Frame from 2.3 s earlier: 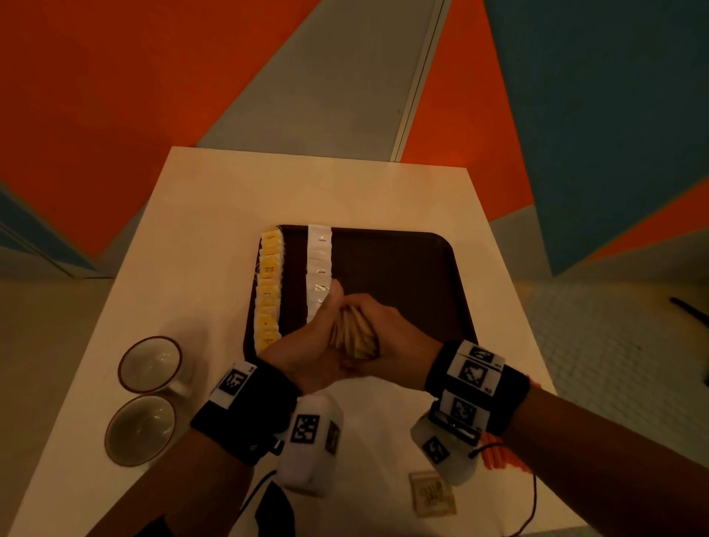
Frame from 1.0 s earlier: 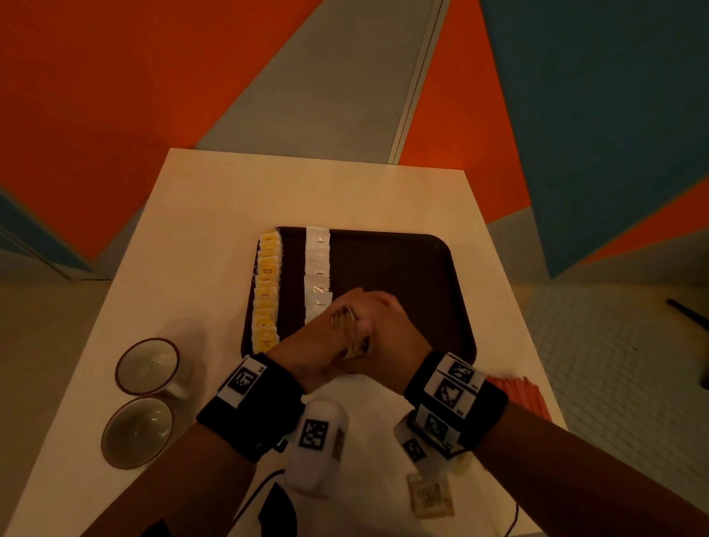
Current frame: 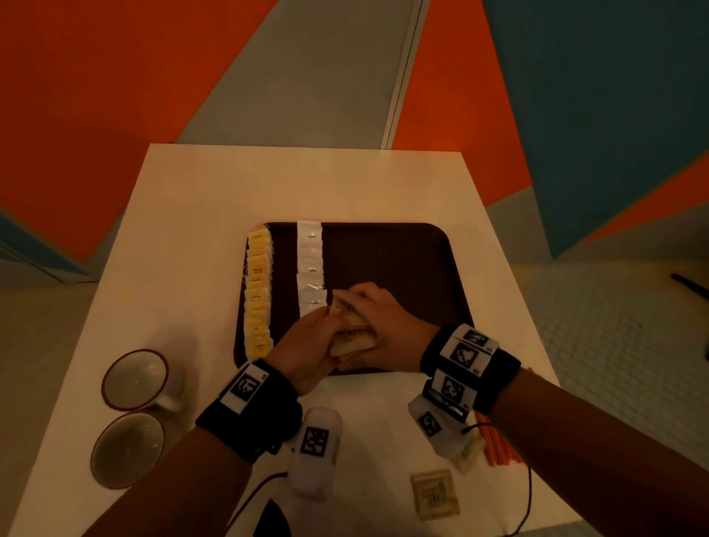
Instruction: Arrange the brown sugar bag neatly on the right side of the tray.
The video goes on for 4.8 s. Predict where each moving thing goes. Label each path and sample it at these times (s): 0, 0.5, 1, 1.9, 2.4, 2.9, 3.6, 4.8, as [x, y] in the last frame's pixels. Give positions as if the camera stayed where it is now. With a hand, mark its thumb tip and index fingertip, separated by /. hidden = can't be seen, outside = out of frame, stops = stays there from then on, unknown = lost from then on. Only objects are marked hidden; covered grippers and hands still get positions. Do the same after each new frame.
stack of brown sugar packets: [350, 332] [340, 335] [337, 347] [339, 335] [343, 328] [343, 329] [339, 333] [359, 237]
left hand: [359, 316]/[374, 311] [346, 310]/[369, 303] [336, 324]/[362, 320] [338, 294]/[373, 304] [361, 313]/[378, 310] [369, 317]/[376, 297] [353, 336]/[367, 321] [359, 246]/[368, 239]
right hand: [340, 364]/[333, 288] [328, 355]/[325, 293] [330, 373]/[321, 315] [322, 353]/[319, 285] [322, 361]/[322, 313] [329, 339]/[327, 312] [347, 350]/[319, 283] [362, 230]/[358, 228]

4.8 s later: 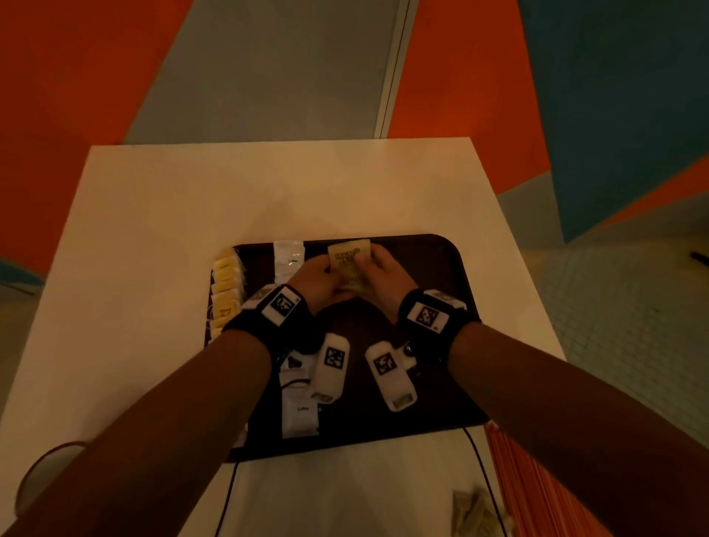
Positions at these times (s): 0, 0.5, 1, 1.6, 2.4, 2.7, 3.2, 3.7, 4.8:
stack of brown sugar packets: [350, 264] [355, 256] [355, 269] [355, 284] [358, 293] [357, 293] [359, 299] stops
left hand: [350, 277]/[361, 265] [348, 268]/[356, 262] [337, 277]/[339, 281] [343, 306]/[353, 281] [345, 301]/[349, 273] [346, 279]/[348, 254] [349, 274]/[356, 256] [337, 316]/[335, 289] [337, 305]/[322, 274]
right hand: [353, 255]/[348, 251] [368, 252]/[369, 257] [370, 276]/[373, 273] [370, 314]/[377, 301] [380, 301]/[370, 281] [372, 282]/[359, 262] [374, 275]/[366, 260] [383, 308]/[373, 297] [387, 316]/[373, 293]

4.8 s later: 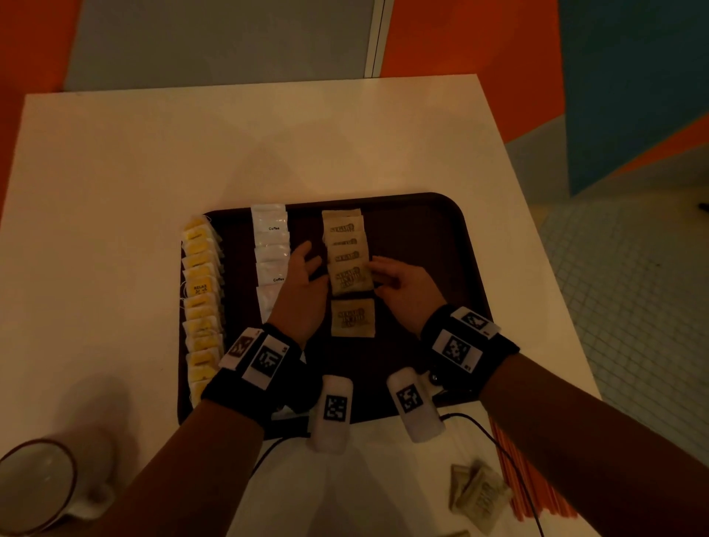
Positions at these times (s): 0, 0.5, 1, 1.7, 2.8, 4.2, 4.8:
left hand: [325, 277]/[308, 243] [346, 317]/[338, 273] [332, 294]/[332, 268] [338, 302]/[337, 278] [327, 277]/[326, 253] [326, 325]/[327, 283] outside/[433, 517]
right hand: [382, 287]/[366, 262] [361, 322]/[366, 298] [373, 289]/[375, 287] [373, 300]/[373, 282] [371, 287]/[366, 261] [393, 330]/[383, 298] [469, 502]/[463, 449]

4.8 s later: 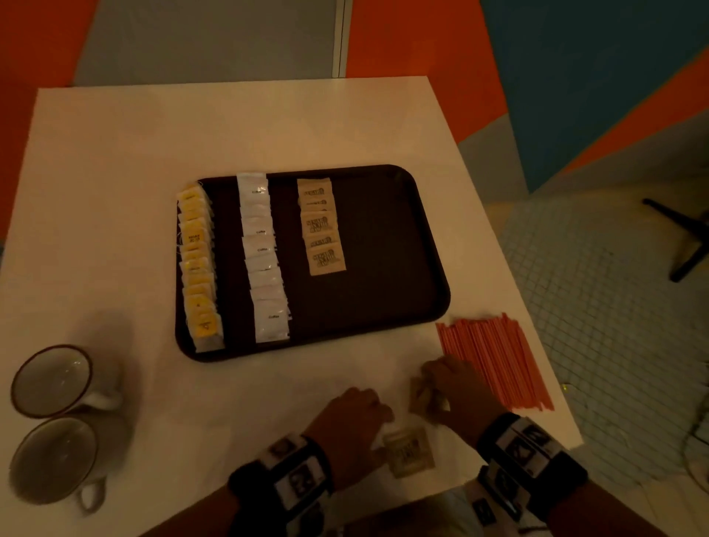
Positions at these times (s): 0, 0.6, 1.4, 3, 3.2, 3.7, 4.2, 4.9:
single brown sugar packet: [409, 452] [340, 361] [326, 259] [323, 250] stops
small bunch of brown sugar packets: [427, 397] [420, 353] [366, 271] [336, 286] [335, 287] [333, 290] stops
left hand: [394, 444]/[392, 410] [342, 364]/[349, 363] [313, 257]/[312, 252] [311, 285]/[315, 290] [316, 291]/[321, 290] [306, 285]/[317, 279] [309, 286]/[319, 280] [316, 235]/[322, 224]
right hand: [421, 398]/[417, 361] [418, 360]/[410, 355] [369, 274]/[371, 266] [353, 291]/[355, 282] [357, 295]/[351, 281] [353, 289]/[346, 260] [349, 290]/[339, 265] [338, 247]/[332, 225]

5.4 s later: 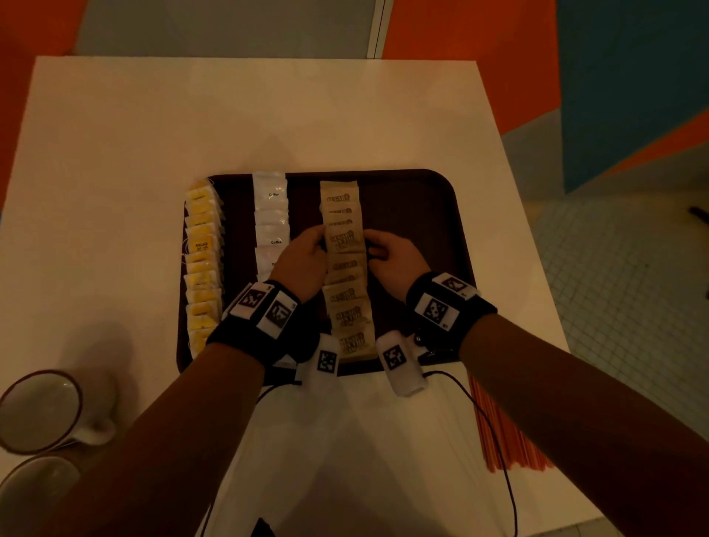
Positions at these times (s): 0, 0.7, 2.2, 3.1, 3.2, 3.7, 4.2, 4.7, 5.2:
left hand: [338, 246]/[346, 233] [339, 248]/[347, 227] [336, 243]/[334, 227] [325, 302]/[312, 272] [323, 305]/[307, 272] [329, 326]/[316, 288] [329, 315]/[320, 283] [321, 307]/[314, 271] unknown
right hand: [364, 259]/[358, 230] [358, 249]/[352, 221] [350, 248]/[341, 223] [378, 310]/[376, 277] [381, 317]/[379, 282] [387, 346]/[376, 310] [388, 335]/[380, 303] [380, 317]/[368, 286] unknown

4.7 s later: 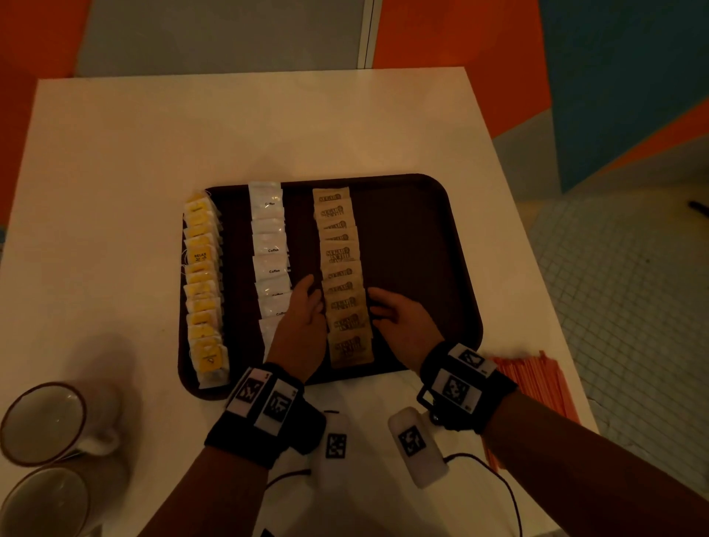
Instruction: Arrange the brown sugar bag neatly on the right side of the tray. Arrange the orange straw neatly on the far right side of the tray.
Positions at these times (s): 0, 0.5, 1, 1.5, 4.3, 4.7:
bundle of orange straws: [534, 395] [534, 395] hidden hidden hidden [370, 421]

